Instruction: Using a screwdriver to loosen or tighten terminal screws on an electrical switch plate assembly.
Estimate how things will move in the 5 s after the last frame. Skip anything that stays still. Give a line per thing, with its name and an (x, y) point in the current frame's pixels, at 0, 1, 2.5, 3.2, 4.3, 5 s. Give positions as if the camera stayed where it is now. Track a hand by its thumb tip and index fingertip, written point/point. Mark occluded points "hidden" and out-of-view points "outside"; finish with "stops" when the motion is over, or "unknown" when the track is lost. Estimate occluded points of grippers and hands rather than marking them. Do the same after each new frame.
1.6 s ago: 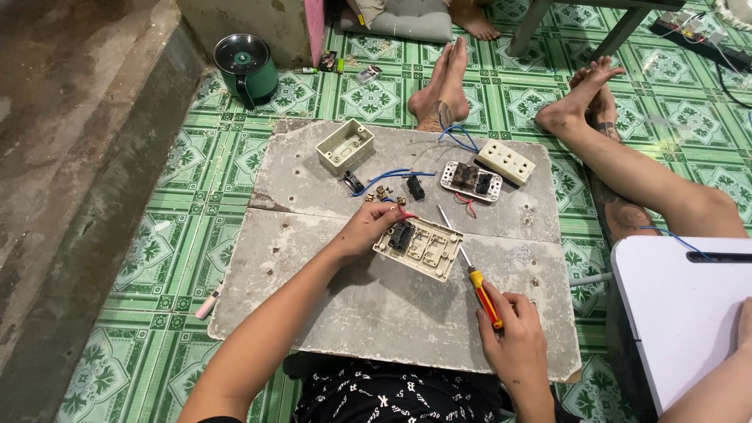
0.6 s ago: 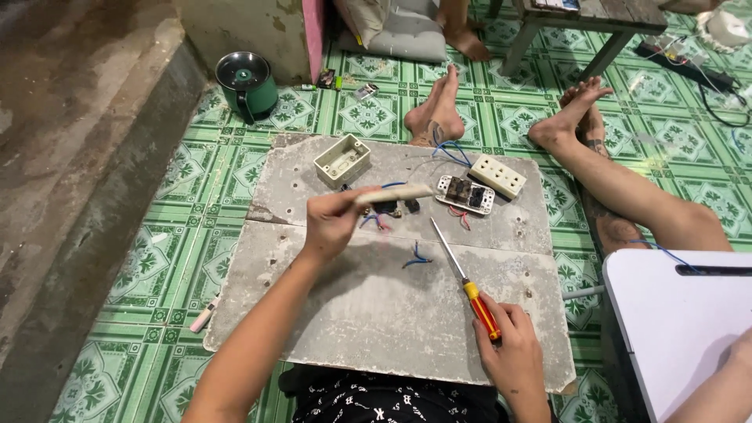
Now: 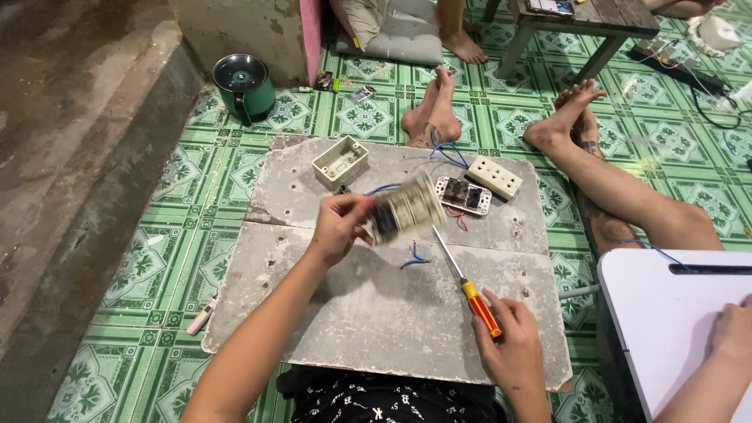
cream switch plate with black module and red wire: (405, 210) (441, 320) (382, 280) stops
yellow and red screwdriver: (465, 284) (475, 271) stops
left hand: (370, 204)/(376, 208) (411, 286)/(421, 277) (354, 237)/(351, 235) (367, 245)/(369, 243) (366, 252)/(374, 245) (375, 243)/(380, 241)
right hand: (477, 324)/(485, 294) (427, 362)/(485, 319) (385, 229)/(386, 221) (394, 228)/(394, 220) (424, 238)/(419, 232) (422, 243)/(412, 212)

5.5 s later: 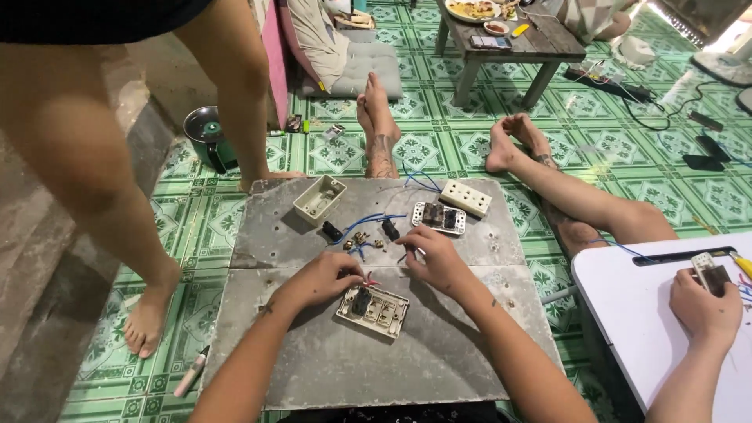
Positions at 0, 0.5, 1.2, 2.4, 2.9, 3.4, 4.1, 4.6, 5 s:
short blue wire: (405, 255) (413, 239) (377, 259) (379, 265) (383, 268) (384, 275) (378, 282) (368, 297) (368, 296)
left hand: (360, 278)/(362, 278) (359, 273)/(361, 275) (368, 268)/(374, 257) (365, 261)/(369, 261) (370, 271)/(375, 269) (368, 269)/(372, 270) (362, 277)/(371, 265) (354, 307)/(367, 280) (354, 306)/(369, 281)
right hand: (409, 254)/(397, 245) (408, 243)/(403, 235) (388, 262)/(387, 254) (386, 263)/(390, 256) (385, 271)/(384, 268) (384, 272)/(381, 271) (380, 283)/(378, 281) (373, 303)/(366, 299) (370, 301)/(365, 298)

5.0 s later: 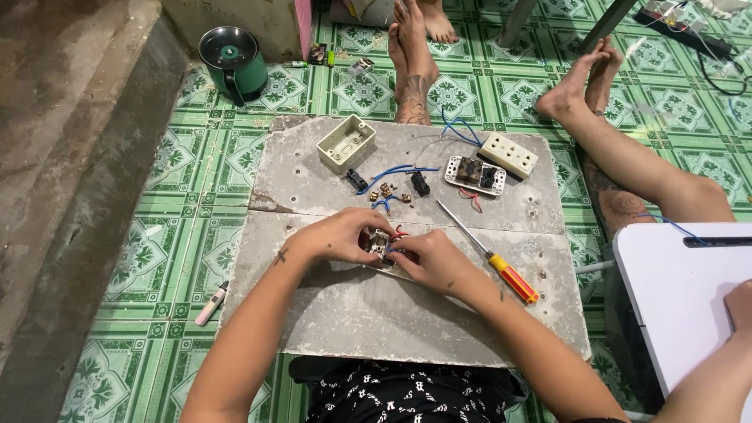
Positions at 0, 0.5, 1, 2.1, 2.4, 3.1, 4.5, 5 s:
cream switch plate with black module and red wire: (392, 251) (391, 251) (387, 251) (402, 253) (402, 253) (406, 253) (432, 191) (445, 179)
short blue wire: (392, 250) (390, 251) (381, 255) (385, 245) (386, 244) (393, 243) (404, 195) (406, 186)
left hand: (376, 258)/(394, 234) (375, 259)/(393, 234) (374, 258)/(390, 234) (382, 264)/(388, 227) (381, 262)/(372, 236) (386, 255)/(393, 240) (417, 201)/(419, 192) (422, 191)/(415, 191)
right hand: (394, 255)/(389, 252) (392, 258)/(388, 253) (388, 261)/(391, 257) (412, 212)/(412, 208) (414, 214)/(411, 210) (425, 216)/(421, 210) (427, 197)/(427, 191) (440, 185)/(443, 181)

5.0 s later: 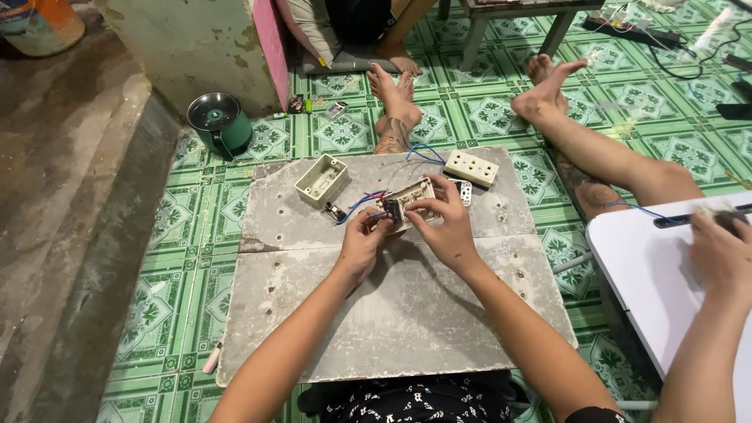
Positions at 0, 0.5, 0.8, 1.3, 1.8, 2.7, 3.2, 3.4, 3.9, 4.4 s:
cream switch plate with black module and red wire: (410, 204) (406, 204) (406, 205) (404, 203) (403, 202) (387, 196) (384, 196) (383, 196) (411, 229) (424, 244)
yellow and red screwdriver: (474, 272) (474, 272) (474, 272) (474, 272) (474, 272) (474, 272) (465, 267) (479, 270) (533, 278) (497, 296)
short blue wire: (378, 216) (375, 219) (375, 222) (372, 218) (370, 215) (358, 208) (358, 209) (356, 209) (379, 227) (387, 233)
left hand: (395, 219)/(388, 220) (387, 222)/(379, 220) (386, 223)/(379, 222) (385, 220)/(379, 220) (384, 218)/(380, 216) (369, 209)/(367, 209) (363, 213)/(365, 210) (362, 213)/(364, 208) (386, 236)/(389, 222) (393, 247)/(396, 236)
right hand: (406, 211)/(408, 207) (392, 223)/(394, 219) (393, 224)/(392, 219) (394, 222)/(391, 215) (397, 228)/(390, 217) (449, 239)/(448, 201) (482, 282)/(481, 265) (501, 287)/(500, 267) (565, 302)/(600, 288) (533, 316)/(569, 301)

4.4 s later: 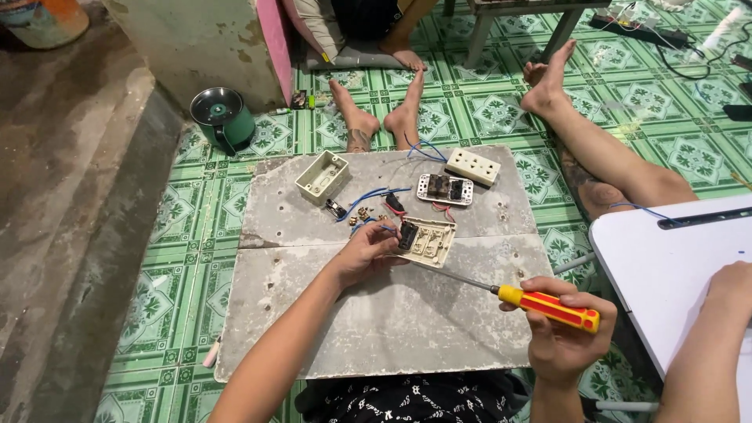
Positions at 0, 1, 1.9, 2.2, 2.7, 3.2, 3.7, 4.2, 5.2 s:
cream switch plate with black module and red wire: (425, 241) (424, 238) (425, 240) (425, 240) (418, 232) (414, 229) (413, 225) (366, 199) (335, 198)
yellow and red screwdriver: (499, 291) (486, 275) (488, 275) (486, 276) (479, 267) (474, 267) (470, 262) (419, 204) (395, 217)
short blue wire: (389, 229) (389, 230) (390, 232) (390, 230) (385, 227) (381, 224) (379, 222) (336, 200) (308, 201)
left hand: (395, 243)/(397, 232) (396, 244)/(395, 235) (398, 246)/(397, 239) (397, 245)/(396, 238) (390, 237)/(392, 230) (386, 234)/(389, 227) (385, 232)/(386, 224) (347, 206)/(344, 202) (319, 206)/(315, 203)
right hand: (534, 315)/(571, 300) (517, 297)/(551, 287) (523, 291)/(557, 287) (519, 292)/(555, 288) (521, 289)/(548, 269) (513, 294)/(550, 265) (511, 293)/(563, 249) (452, 206)/(453, 190) (417, 231)/(416, 214)

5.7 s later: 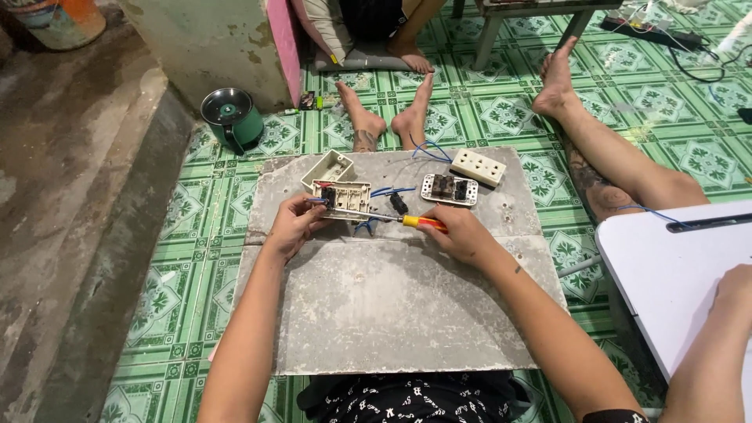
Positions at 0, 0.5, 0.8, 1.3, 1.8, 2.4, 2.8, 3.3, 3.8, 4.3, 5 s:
cream switch plate with black module and red wire: (343, 200) (347, 198) (348, 199) (349, 194) (348, 190) (356, 195) stops
left hand: (327, 207)/(323, 204) (330, 206)/(328, 201) (331, 205)/(329, 200) (327, 200)/(326, 194) (326, 197)/(324, 191) (333, 196)/(332, 190) stops

